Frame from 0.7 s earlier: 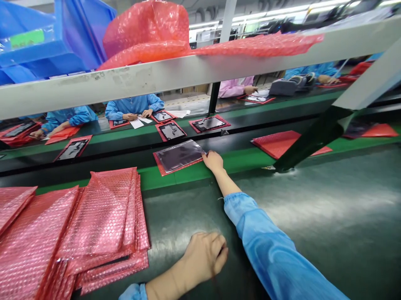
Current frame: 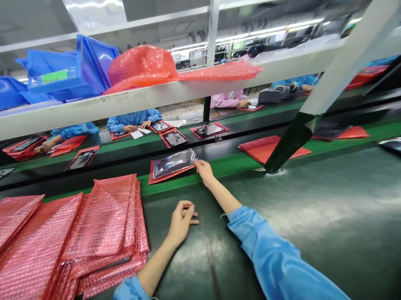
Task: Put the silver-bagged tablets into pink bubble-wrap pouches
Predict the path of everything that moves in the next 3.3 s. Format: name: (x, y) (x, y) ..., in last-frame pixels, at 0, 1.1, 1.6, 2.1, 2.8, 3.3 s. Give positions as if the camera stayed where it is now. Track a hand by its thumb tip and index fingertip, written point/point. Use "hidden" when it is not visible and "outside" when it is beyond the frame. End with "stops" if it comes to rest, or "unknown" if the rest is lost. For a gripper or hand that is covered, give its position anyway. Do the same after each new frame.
silver-bagged tablet: (174, 163) (216, 188) (227, 175) (228, 176) (242, 226) outside
pink bubble-wrap pouch: (166, 176) (183, 198) (181, 201) (185, 211) (177, 198) (178, 200)
left hand: (193, 207)/(192, 207) (170, 201)/(171, 212) (185, 216)/(181, 207) (201, 238)/(191, 215) (185, 218)/(187, 216) (185, 222)/(190, 219)
right hand: (193, 158)/(198, 168) (240, 174)/(240, 185) (252, 175)/(248, 182) (252, 175)/(248, 180) unknown

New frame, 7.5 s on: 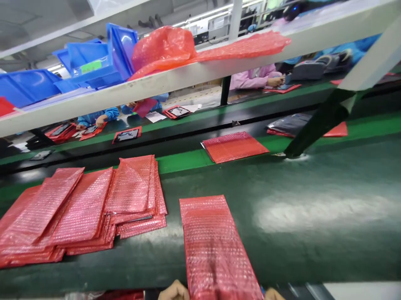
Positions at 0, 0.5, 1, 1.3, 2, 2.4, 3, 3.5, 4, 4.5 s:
pink bubble-wrap pouch: hidden hidden (177, 153) (134, 178) stops
pink bubble-wrap pouch: (234, 148) (234, 148) (234, 148) (234, 148) (213, 149) (209, 150) (205, 149) (204, 151) (203, 151) (200, 151)

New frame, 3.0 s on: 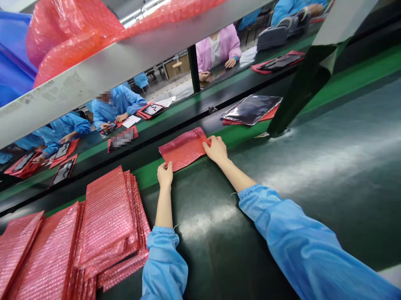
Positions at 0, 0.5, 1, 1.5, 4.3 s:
silver-bagged tablet: hidden (159, 158) (155, 161) (157, 162) (208, 154)
pink bubble-wrap pouch: (184, 148) (185, 151) (182, 151) (181, 151) (178, 179)
left hand: (170, 161)/(169, 162) (168, 158)/(167, 161) (165, 159)/(165, 161) (166, 159)/(160, 161) (203, 196)/(199, 194)
right hand: (204, 143)/(206, 141) (206, 141)/(209, 139) (212, 151)/(217, 146) (200, 144)/(203, 142) (220, 145)/(218, 149)

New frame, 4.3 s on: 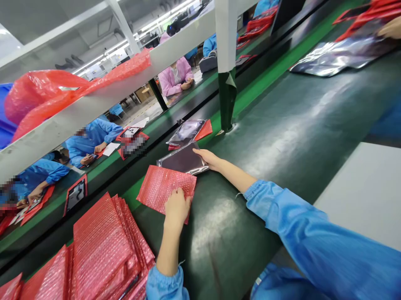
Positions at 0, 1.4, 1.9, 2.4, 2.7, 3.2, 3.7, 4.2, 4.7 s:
silver-bagged tablet: (184, 160) (238, 202) (228, 206) (219, 204) (214, 201) (219, 208) outside outside outside
pink bubble-wrap pouch: (166, 190) (155, 186) (169, 178) (166, 180) (167, 179) (176, 176) (196, 220) (202, 238) (211, 237)
left hand: (189, 198)/(186, 197) (172, 188)/(174, 188) (176, 197)/(181, 190) (174, 203)/(178, 195) (169, 207)/(167, 210) (171, 202)/(177, 209) (191, 251)/(195, 249) outside/(187, 280) outside
right hand: (190, 150)/(190, 154) (265, 195)/(270, 208) (248, 194)/(239, 204) (237, 196)/(227, 204) (241, 200)/(230, 207) (241, 214)/(232, 226) unknown

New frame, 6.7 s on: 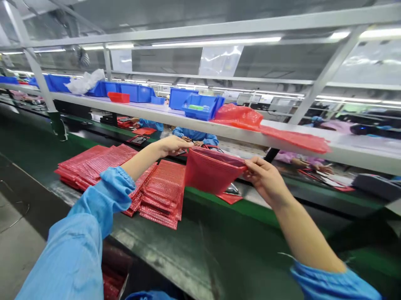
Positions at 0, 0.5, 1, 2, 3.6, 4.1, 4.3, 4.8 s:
pink bubble-wrap pouch: (212, 171) (167, 170) stops
silver-bagged tablet: (232, 189) (232, 189) (212, 179) (213, 186) (243, 203) (247, 204) (254, 207) (262, 217)
pink bubble-wrap pouch: (230, 198) (230, 198) (215, 200) (218, 206) hidden hidden (195, 210) (196, 215)
left hand: (198, 145)/(187, 149) (160, 199)/(161, 200) (225, 232)/(227, 232) (204, 186)/(204, 190) unknown
right hand: (243, 161)/(247, 167) (202, 202)/(200, 206) (225, 189)/(229, 186) (206, 193)/(203, 193) (260, 210)/(259, 212) (266, 213)/(267, 215) (273, 219)/(273, 219) (279, 228)/(279, 228)

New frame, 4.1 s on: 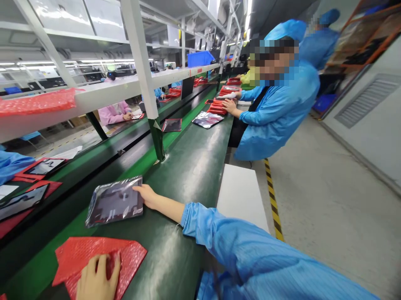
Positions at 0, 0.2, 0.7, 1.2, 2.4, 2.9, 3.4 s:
silver-bagged tablet: (116, 202) (121, 195) (130, 192) (133, 190) hidden (148, 269) (151, 254)
pink bubble-wrap pouch: hidden (99, 256) (80, 285) (81, 268) (69, 266) (78, 256) (97, 233)
right hand: (131, 188)/(133, 189) (137, 185)/(138, 185) (145, 183)/(146, 183) (147, 180)/(148, 181) unknown

